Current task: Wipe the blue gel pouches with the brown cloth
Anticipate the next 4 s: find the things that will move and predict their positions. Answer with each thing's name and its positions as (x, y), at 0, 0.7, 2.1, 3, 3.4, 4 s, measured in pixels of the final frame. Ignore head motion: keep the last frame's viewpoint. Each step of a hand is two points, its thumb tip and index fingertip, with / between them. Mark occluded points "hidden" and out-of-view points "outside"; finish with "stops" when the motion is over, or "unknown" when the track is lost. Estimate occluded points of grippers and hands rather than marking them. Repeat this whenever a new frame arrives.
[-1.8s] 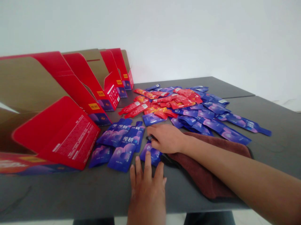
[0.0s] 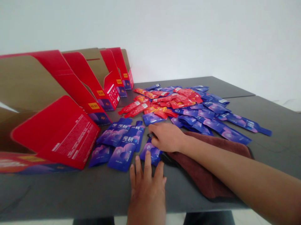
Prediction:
right hand: (153, 137)/(152, 134) (152, 145)/(149, 143) (152, 140)/(150, 137) (151, 146)/(148, 143) stops

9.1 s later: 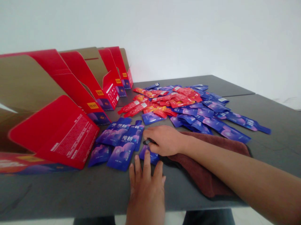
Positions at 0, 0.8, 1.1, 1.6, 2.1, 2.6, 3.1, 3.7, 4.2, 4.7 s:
right hand: (150, 145)/(148, 142) (150, 145)/(147, 142) (150, 145)/(147, 142) (150, 145)/(148, 142) (150, 145)/(147, 142) (151, 145)/(148, 142) (151, 150)/(148, 148) (151, 138)/(150, 136) (151, 140)/(149, 137) (150, 150)/(150, 148)

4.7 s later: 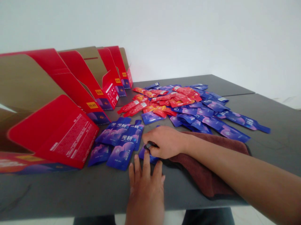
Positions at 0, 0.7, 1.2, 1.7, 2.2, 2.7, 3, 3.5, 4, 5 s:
left hand: (155, 171)/(158, 161) (154, 171)/(157, 162) (155, 171)/(157, 162) (155, 172)/(156, 163) (155, 171)/(158, 162) (154, 172)/(157, 163) (154, 172)/(156, 163) (155, 170)/(157, 161) (155, 172)/(158, 162) (154, 178)/(158, 162)
right hand: (150, 149)/(149, 147) (151, 140)/(149, 137) (150, 146)/(148, 143) (149, 147)/(147, 144) (151, 139)/(148, 136) (150, 145)/(147, 143) (150, 148)/(148, 146) (149, 144)/(148, 141) (151, 140)/(149, 137) (150, 141)/(148, 138)

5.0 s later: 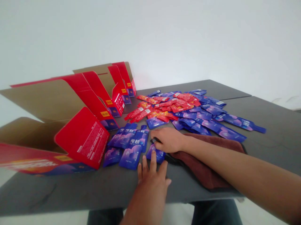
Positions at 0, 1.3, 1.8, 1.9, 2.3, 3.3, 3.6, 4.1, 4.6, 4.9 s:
brown cloth: (200, 162) (201, 158) (200, 156) (199, 156) stops
left hand: (161, 176)/(164, 162) (169, 179)/(168, 153) (171, 166)/(169, 149) (170, 165)/(170, 149) (169, 160)/(170, 147) stops
right hand: (156, 143)/(154, 141) (159, 138)/(157, 136) (159, 136)/(157, 136) (159, 140)/(157, 141) (158, 135)/(158, 137) (159, 138)/(157, 138) (158, 136)/(158, 137) (158, 136)/(158, 136) (158, 135)/(157, 136) (159, 138)/(159, 140)

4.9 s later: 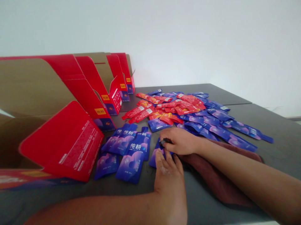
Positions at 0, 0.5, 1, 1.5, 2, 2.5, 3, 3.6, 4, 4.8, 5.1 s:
right hand: (165, 144)/(164, 146) (164, 139)/(163, 140) (164, 145)/(163, 146) (164, 140)/(163, 140) (163, 145)/(162, 146) stops

